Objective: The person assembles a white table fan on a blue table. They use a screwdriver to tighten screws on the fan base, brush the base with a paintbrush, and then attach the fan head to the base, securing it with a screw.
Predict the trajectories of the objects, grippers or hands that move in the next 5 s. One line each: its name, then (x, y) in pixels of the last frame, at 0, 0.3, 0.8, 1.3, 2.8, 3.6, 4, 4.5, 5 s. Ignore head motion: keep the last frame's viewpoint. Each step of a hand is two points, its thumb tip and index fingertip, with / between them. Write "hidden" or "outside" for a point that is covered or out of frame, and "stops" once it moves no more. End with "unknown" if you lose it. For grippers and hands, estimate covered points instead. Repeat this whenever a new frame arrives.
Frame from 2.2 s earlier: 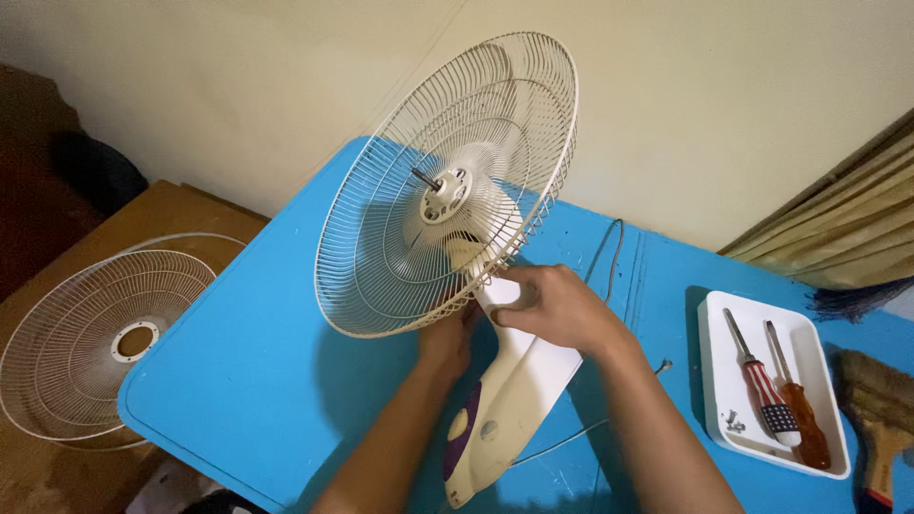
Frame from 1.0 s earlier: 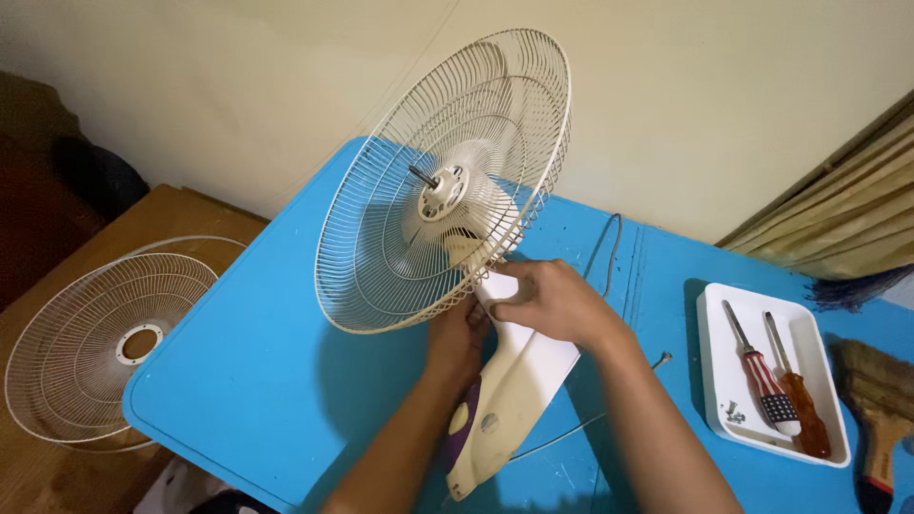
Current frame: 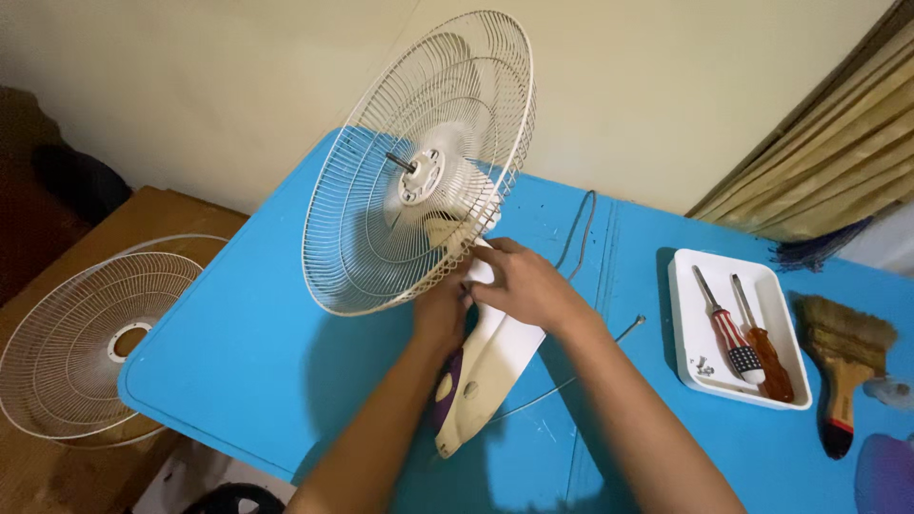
screwdriver with American flag handle: (728, 330) (728, 330) (728, 330) (728, 330) (728, 330) (728, 330) (729, 345) (748, 272) (584, 241)
left hand: (462, 261)/(462, 258) (463, 252)/(462, 249) (464, 256)/(463, 247) (475, 267)/(468, 258) (442, 272)/(449, 278) (678, 407)/(671, 385) (677, 414)/(670, 397) (577, 415)/(575, 395) (439, 315)/(440, 310)
right hand: (476, 290)/(473, 245) (473, 282)/(476, 239) (478, 285)/(472, 244) (477, 283)/(472, 240) (519, 292)/(517, 266) (748, 363)/(763, 358) (734, 379)/(758, 381) (774, 305)/(772, 295) (620, 241)/(615, 239)

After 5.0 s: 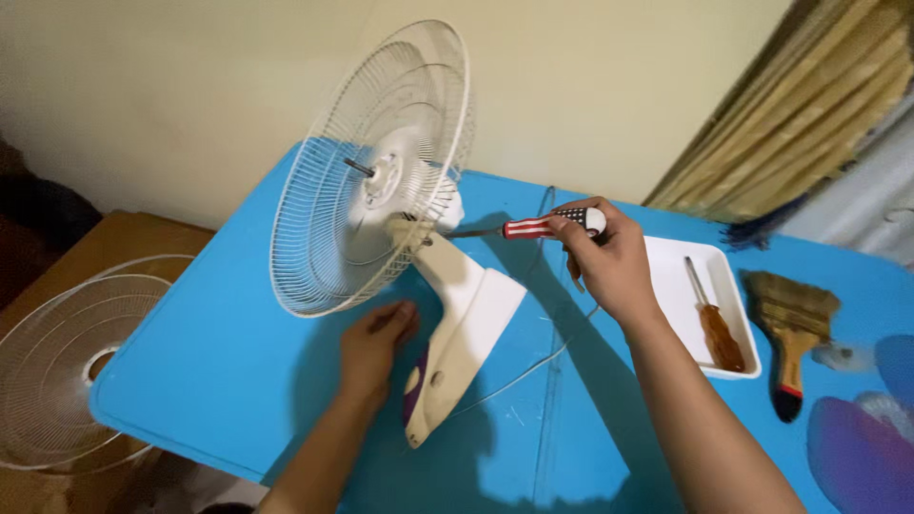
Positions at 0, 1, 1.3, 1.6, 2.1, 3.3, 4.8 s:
screwdriver with American flag handle: (531, 227) (508, 225) (505, 224) (497, 223) (493, 219) (464, 200) (467, 204)
left hand: (404, 310)/(406, 307) (410, 262)/(416, 262) (411, 262)/(418, 265) (412, 265)/(416, 269) (413, 264)/(421, 266) (413, 271)/(419, 262) (415, 275)/(417, 266)
right hand: (557, 222)/(555, 222) (527, 218)/(529, 214) (525, 219)/(528, 214) (510, 217)/(515, 212) (501, 210)/(510, 204) (479, 169)/(486, 145) (481, 183)/(491, 179)

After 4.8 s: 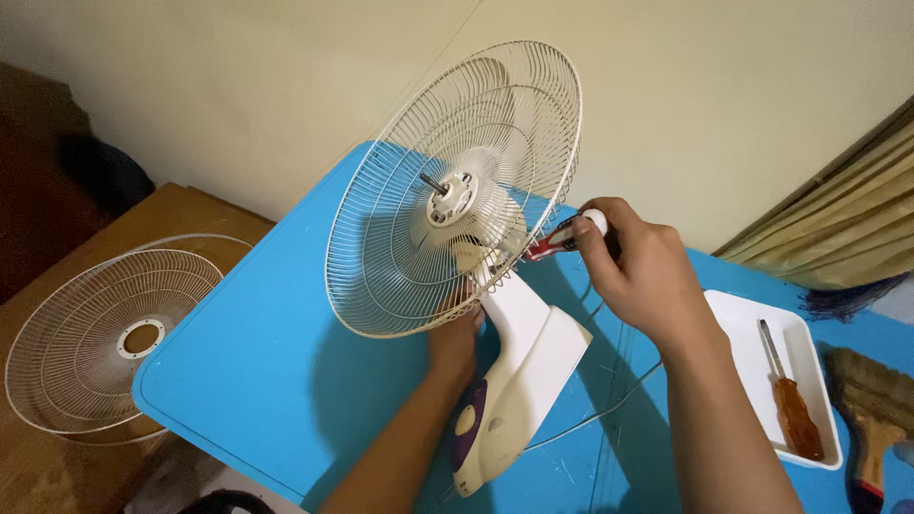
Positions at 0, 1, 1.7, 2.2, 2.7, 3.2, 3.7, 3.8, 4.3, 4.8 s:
left hand: (468, 299)/(471, 290) (468, 296)/(472, 287) (486, 310)/(485, 292) (486, 307)/(485, 286) (478, 291)/(481, 289) (477, 302)/(479, 289) (485, 306)/(483, 290) (488, 315)/(490, 297) (481, 292)/(485, 281) (489, 308)/(495, 290)
right hand: (582, 226)/(587, 221) (583, 214)/(580, 202) (574, 227)/(582, 210) (557, 229)/(585, 185) (572, 218)/(581, 205) (576, 221)/(590, 193) (584, 213)/(589, 169) (586, 208)/(587, 166) (584, 209)/(592, 208) (588, 221)/(590, 211)

